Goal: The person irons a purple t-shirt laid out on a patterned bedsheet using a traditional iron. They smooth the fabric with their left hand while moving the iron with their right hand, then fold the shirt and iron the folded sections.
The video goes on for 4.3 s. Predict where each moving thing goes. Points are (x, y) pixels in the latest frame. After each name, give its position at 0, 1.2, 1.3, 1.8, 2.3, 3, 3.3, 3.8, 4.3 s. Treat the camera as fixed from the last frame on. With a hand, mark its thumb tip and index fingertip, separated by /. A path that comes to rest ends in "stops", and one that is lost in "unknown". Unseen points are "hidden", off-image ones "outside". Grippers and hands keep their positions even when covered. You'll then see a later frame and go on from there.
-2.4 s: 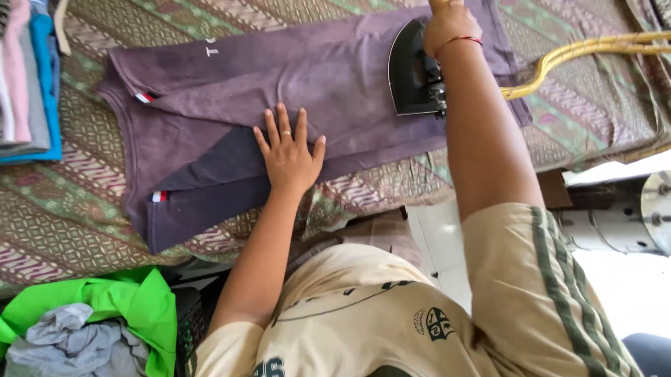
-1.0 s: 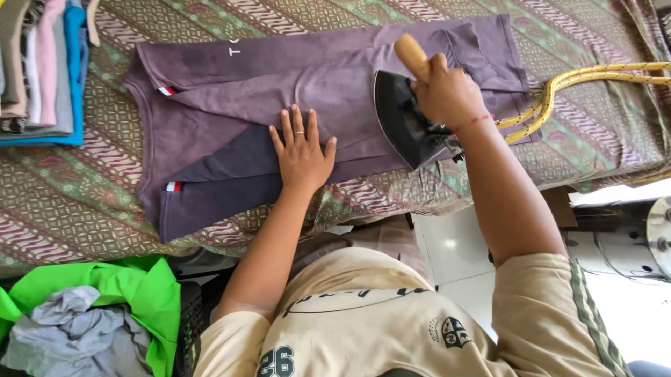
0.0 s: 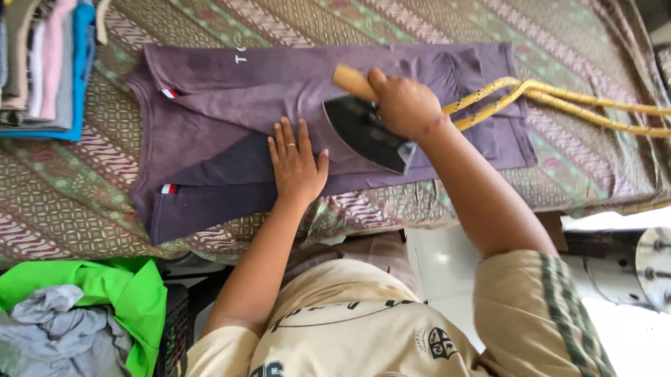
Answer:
black iron with wooden handle: (371, 124) (322, 115) (310, 101) (373, 166) (477, 89) (470, 96) (460, 76) (461, 92) (456, 124)
left hand: (325, 153)/(301, 123) (304, 146)/(268, 125) (300, 145)/(266, 124) (284, 139)/(264, 120) (357, 135)/(334, 104) (360, 134)/(336, 106) (363, 136)/(341, 106) stops
right hand: (386, 97)/(383, 86) (335, 90)/(329, 76) (314, 68)/(312, 59) (381, 146)/(366, 122) (505, 68)/(507, 50) (497, 65)/(501, 53) (481, 41)/(487, 35) (482, 73)/(487, 51) (469, 101)/(482, 83)

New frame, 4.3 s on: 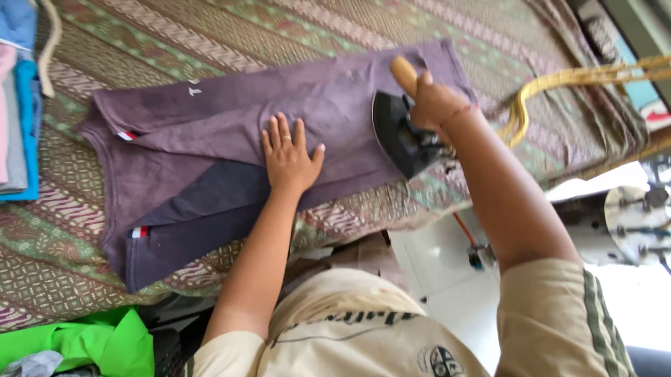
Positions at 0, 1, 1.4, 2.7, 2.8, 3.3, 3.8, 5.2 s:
black iron with wooden handle: (409, 128) (392, 102) (384, 87) (410, 181) (421, 194) (464, 148) (446, 150) (323, 113)
left hand: (319, 146)/(295, 119) (322, 147)/(298, 119) (321, 148)/(300, 118) (321, 152)/(301, 125) (323, 151)/(303, 124) (324, 144)/(302, 119) (319, 138)/(298, 115) (251, 142)/(229, 124)
right hand: (418, 104)/(427, 86) (407, 71)/(418, 45) (407, 65)/(405, 50) (417, 158)/(422, 140) (427, 174)/(432, 147) (480, 126)/(484, 113) (469, 126)/(467, 110) (340, 88)/(330, 74)

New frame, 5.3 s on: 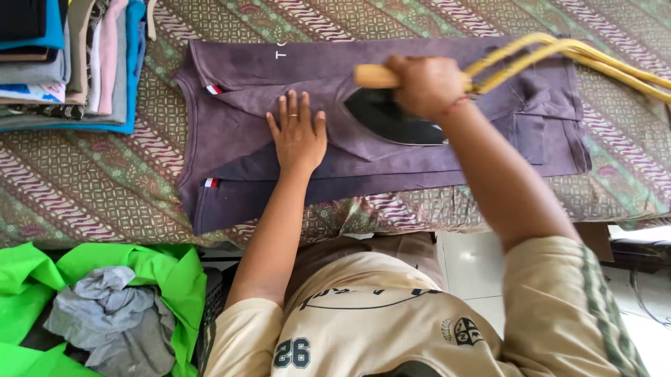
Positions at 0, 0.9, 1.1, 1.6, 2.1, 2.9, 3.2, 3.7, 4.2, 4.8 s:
black iron with wooden handle: (394, 109) (445, 185) (496, 184) (553, 104) (614, 78) (640, 87) stops
purple long-sleeved t-shirt: (380, 124) (380, 124) (380, 124) (380, 124) (380, 124) (380, 124) (384, 124) (351, 128) (366, 120) (366, 120)
left hand: (321, 116)/(303, 96) (357, 102)/(357, 84) (402, 137)/(385, 103) (402, 143)/(388, 105) (403, 141)/(389, 104) (399, 137)/(383, 102) (410, 139)/(393, 106) (407, 72)/(432, 79) (425, 108)/(403, 72) (450, 133)/(439, 94)
right hand: (405, 84)/(396, 68) (459, 160)/(445, 149) (522, 166)/(517, 145) (590, 68)/(596, 65) (665, 52)/outside (565, 100)/(573, 112) (564, 95)/(563, 93) (430, 129)/(437, 90) (451, 124)/(470, 93) (442, 62)/(457, 40)

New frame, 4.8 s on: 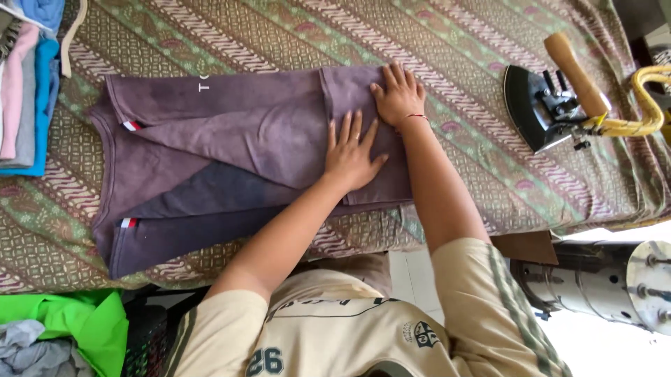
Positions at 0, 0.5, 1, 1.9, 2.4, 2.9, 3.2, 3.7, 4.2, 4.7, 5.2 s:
black iron with wooden handle: (545, 105) (545, 105) (545, 105) (545, 105) (545, 105) (545, 111) (544, 114) (511, 114) (420, 106) (416, 94) (424, 72)
purple long-sleeved t-shirt: (260, 159) (260, 159) (271, 168) (292, 151) (293, 150) (287, 150) stops
left hand: (385, 151)/(370, 114) (383, 179)/(376, 132) (349, 198)/(347, 200) (370, 94)/(354, 79) (358, 72)/(361, 65) (419, 151)/(408, 112) (416, 159)/(408, 118) (393, 170)/(380, 132) (375, 163)/(361, 125) (374, 168)/(368, 135) (372, 169)/(360, 134)
right hand: (373, 82)/(387, 60) (413, 146)/(436, 125) (416, 160)/(433, 144) (375, 183)/(381, 156) (402, 106)/(422, 80) unknown

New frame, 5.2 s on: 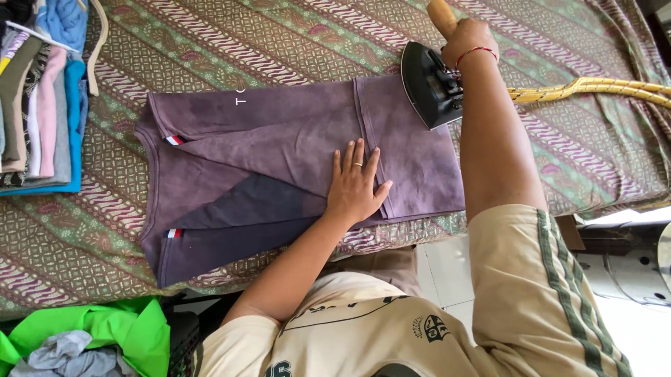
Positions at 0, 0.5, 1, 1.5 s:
black iron with wooden handle: (433, 80) (427, 130) (392, 103) (393, 96)
right hand: (454, 53)/(460, 41) (448, 105)/(445, 100) (410, 79)/(411, 67) (412, 74)/(417, 62)

